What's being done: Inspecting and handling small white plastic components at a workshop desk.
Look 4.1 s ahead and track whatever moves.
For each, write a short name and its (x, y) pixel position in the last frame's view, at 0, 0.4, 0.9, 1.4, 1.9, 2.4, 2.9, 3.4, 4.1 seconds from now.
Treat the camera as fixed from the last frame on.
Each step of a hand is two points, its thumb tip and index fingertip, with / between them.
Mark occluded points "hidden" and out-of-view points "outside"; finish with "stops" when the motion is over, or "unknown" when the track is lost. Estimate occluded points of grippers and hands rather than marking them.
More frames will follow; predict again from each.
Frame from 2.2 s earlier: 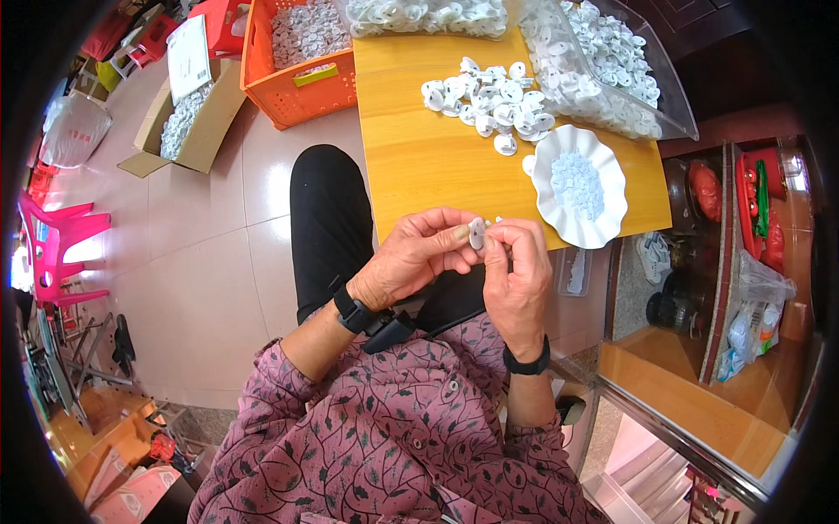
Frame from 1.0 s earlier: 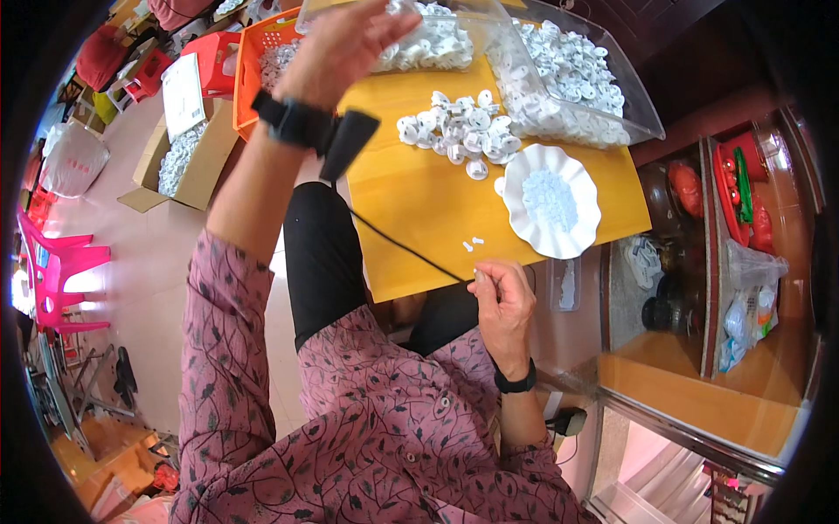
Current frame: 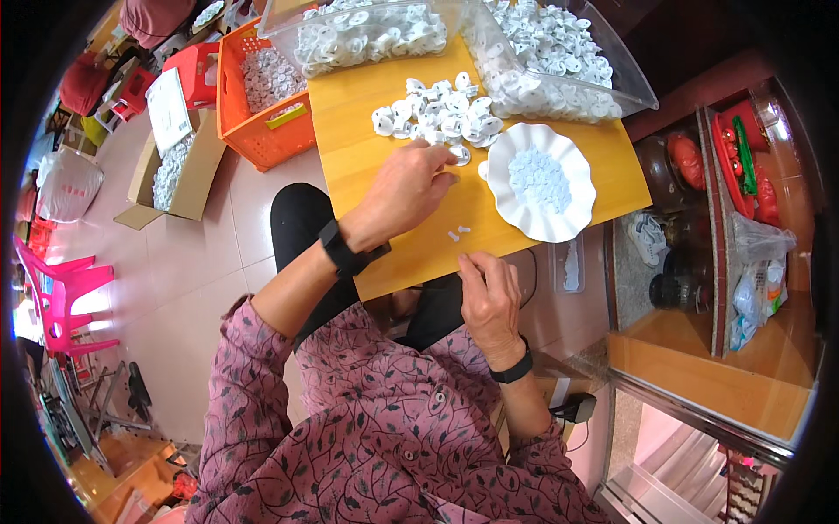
white round plastic disc: (460, 155) (457, 167) (453, 183) (444, 231) (447, 240) (446, 242) (442, 242) (441, 241) (432, 221)
left hand: (451, 177)/(451, 162) (454, 171)/(456, 161) (450, 189)/(448, 173) (423, 229)/(449, 217) (426, 238)/(446, 225) (427, 245)/(446, 228) (431, 246)/(443, 230) (427, 244)/(441, 226) (418, 221)/(431, 206)
right hand: (470, 275)/(467, 255) (472, 275)/(472, 268) (474, 259)/(477, 254) (468, 251)/(471, 239) (460, 253)/(463, 243) (459, 251)/(463, 243) (456, 253)/(459, 245) (456, 251)/(463, 247) (465, 254)/(465, 247)

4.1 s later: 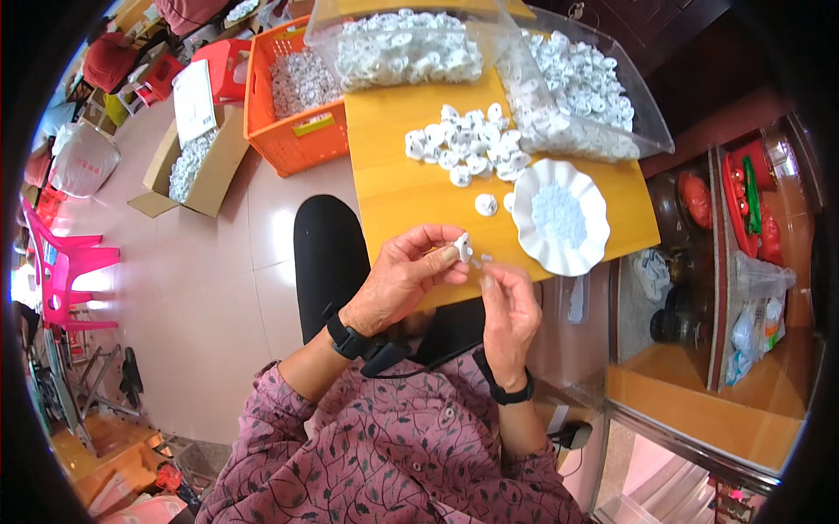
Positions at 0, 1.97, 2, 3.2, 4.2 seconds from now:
white round plastic disc: (485, 204) (480, 245) (477, 249) (472, 272) (469, 271)
left hand: (448, 245)/(460, 232) (462, 233)/(480, 228) (459, 239)/(478, 233) (460, 273)/(473, 264) (456, 269)/(469, 259)
right hand: (487, 280)/(487, 273) (484, 295)/(490, 292) (483, 295)/(491, 292) (479, 283)/(488, 281) (475, 282)/(479, 280)

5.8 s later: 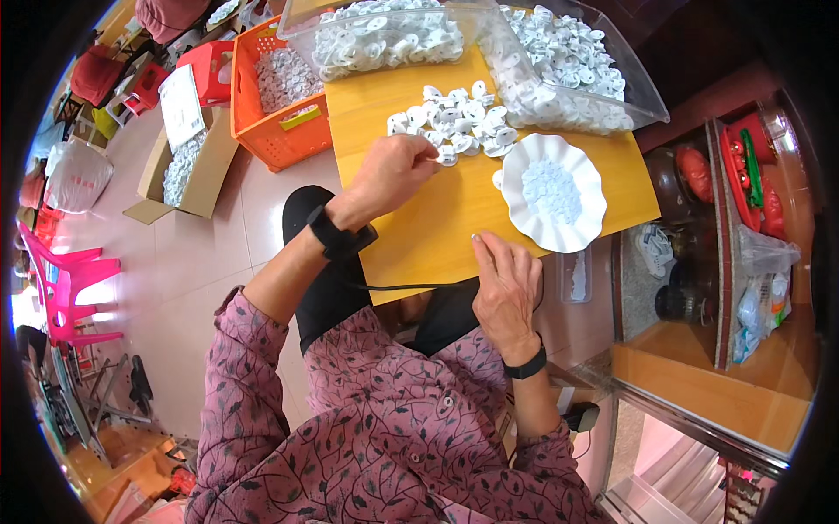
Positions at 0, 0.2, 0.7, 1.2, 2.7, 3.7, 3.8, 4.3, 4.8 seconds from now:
white round plastic disc: (446, 155) (446, 154) (452, 205) (448, 236) (453, 253) (450, 249) stops
tiny white plastic pin: (475, 236) (473, 247) hidden hidden hidden (459, 252) (458, 251) (458, 252) hidden
left hand: (435, 166)/(432, 155) (447, 162)/(444, 148) (448, 205)/(441, 199) (427, 228)/(448, 220) (435, 242)/(453, 243) stops
right hand: (488, 271)/(483, 240) (485, 280)/(480, 249) (488, 281)/(486, 274) (481, 267)/(483, 257) (469, 262)/(471, 258) (466, 258)/(465, 254) stops

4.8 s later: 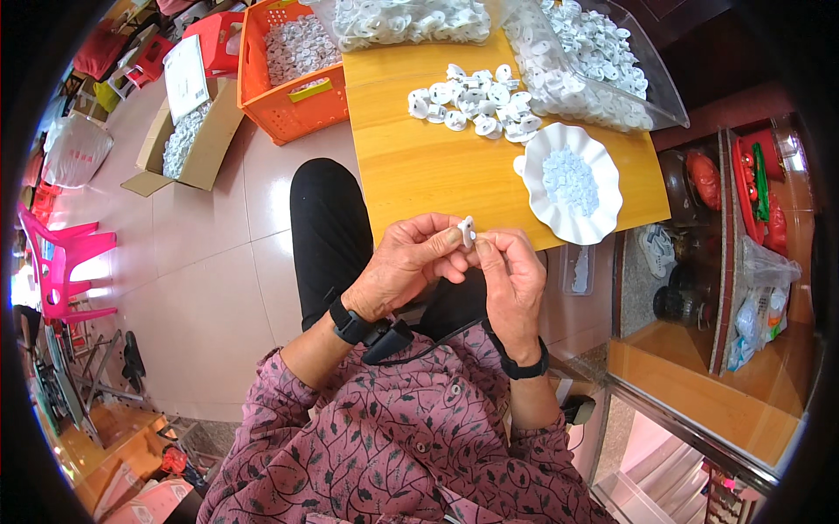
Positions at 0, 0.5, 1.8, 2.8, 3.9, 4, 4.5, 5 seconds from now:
white round plastic disc: (467, 232) (453, 220) hidden hidden hidden hidden hidden hidden
white round plastic disc: (418, 109) (418, 109) (427, 112) (416, 136) (429, 181) (430, 183) (434, 183) (442, 205)
tiny white plastic pin: hidden hidden hidden hidden (514, 201) (515, 202) (508, 230) hidden
left hand: (450, 227)/(468, 228) (448, 210)/(454, 222) (436, 120)/(430, 99) (423, 143)/(422, 132) (433, 182)/(428, 166) (434, 186)/(428, 167) (431, 191)/(423, 165) (440, 206)/(426, 203)
right hand: (483, 243)/(482, 245) (481, 254)/(478, 256) (530, 219)/(544, 197) (527, 215)/(529, 214) (518, 227)/(520, 209) (517, 227)/(520, 205) (515, 263)/(513, 233) (515, 260)/(514, 252)

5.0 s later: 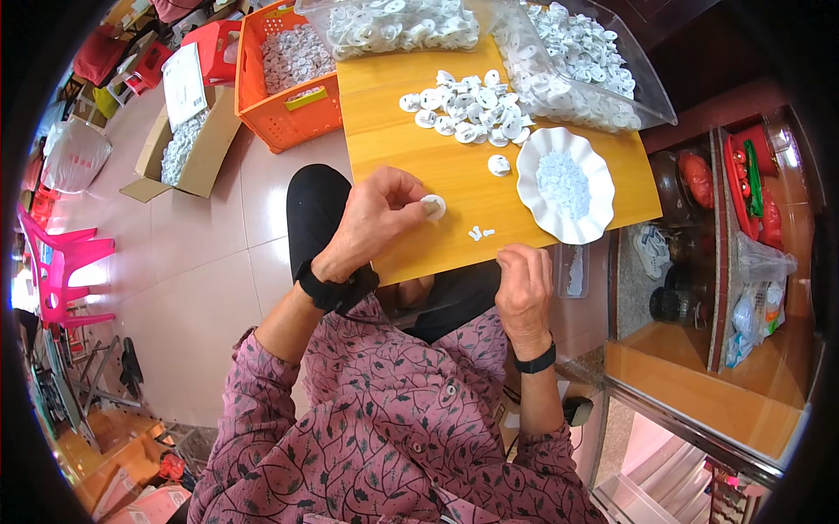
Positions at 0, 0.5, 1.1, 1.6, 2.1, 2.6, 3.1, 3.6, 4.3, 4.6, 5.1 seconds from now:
white round plastic disc: (433, 207) (453, 236) (455, 236) (454, 237) (452, 239) (447, 240) (448, 237) (446, 237) (446, 238) (442, 231) (440, 232)
left hand: (431, 208)/(418, 205) (451, 236)/(451, 229) (447, 252)/(456, 220) (454, 263)/(455, 225) (451, 265)/(452, 227) (450, 266)/(449, 229) (448, 257)/(450, 223) (447, 260)/(449, 226) (445, 255)/(451, 225) (437, 246)/(442, 216) (438, 249)/(440, 217)
right hand: (506, 260)/(505, 253) (473, 250)/(478, 244) (469, 245)/(473, 241) (467, 247)/(472, 245) (464, 250)/(472, 244) (461, 252)/(467, 243) (460, 251)/(467, 244) (459, 251)/(465, 244) (467, 252)/(470, 223) (464, 257)/(459, 232) (460, 254)/(457, 235)

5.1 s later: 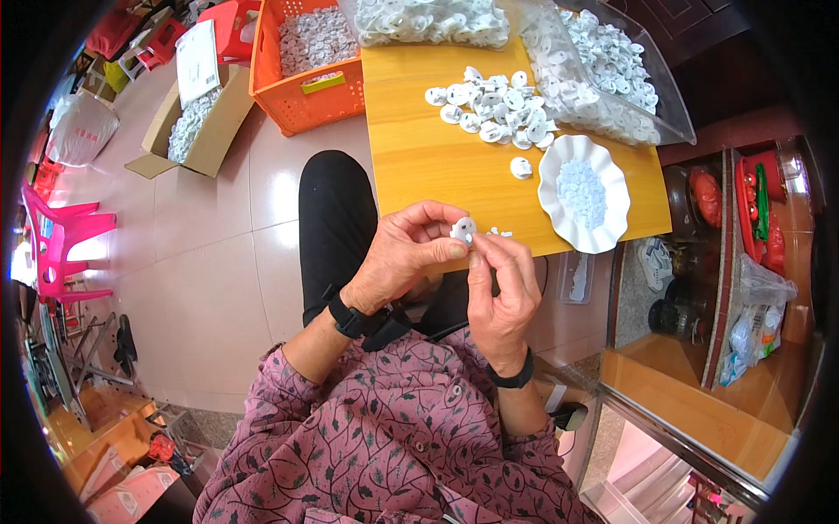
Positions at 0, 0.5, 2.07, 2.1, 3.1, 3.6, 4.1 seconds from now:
white round plastic disc: (490, 132) (490, 132) (490, 132) (490, 132) (493, 135) (486, 137) (483, 161)
left hand: (459, 248)/(462, 216) (467, 258)/(468, 225) outside outside (481, 145)/(490, 134) (482, 139)/(483, 126) (480, 157)/(476, 151)
right hand: (481, 255)/(480, 235) (480, 252)/(487, 246) (495, 264)/(500, 262) (497, 262)/(501, 260) (489, 260)/(488, 247) (512, 254)/(515, 238) (502, 270)/(505, 244)

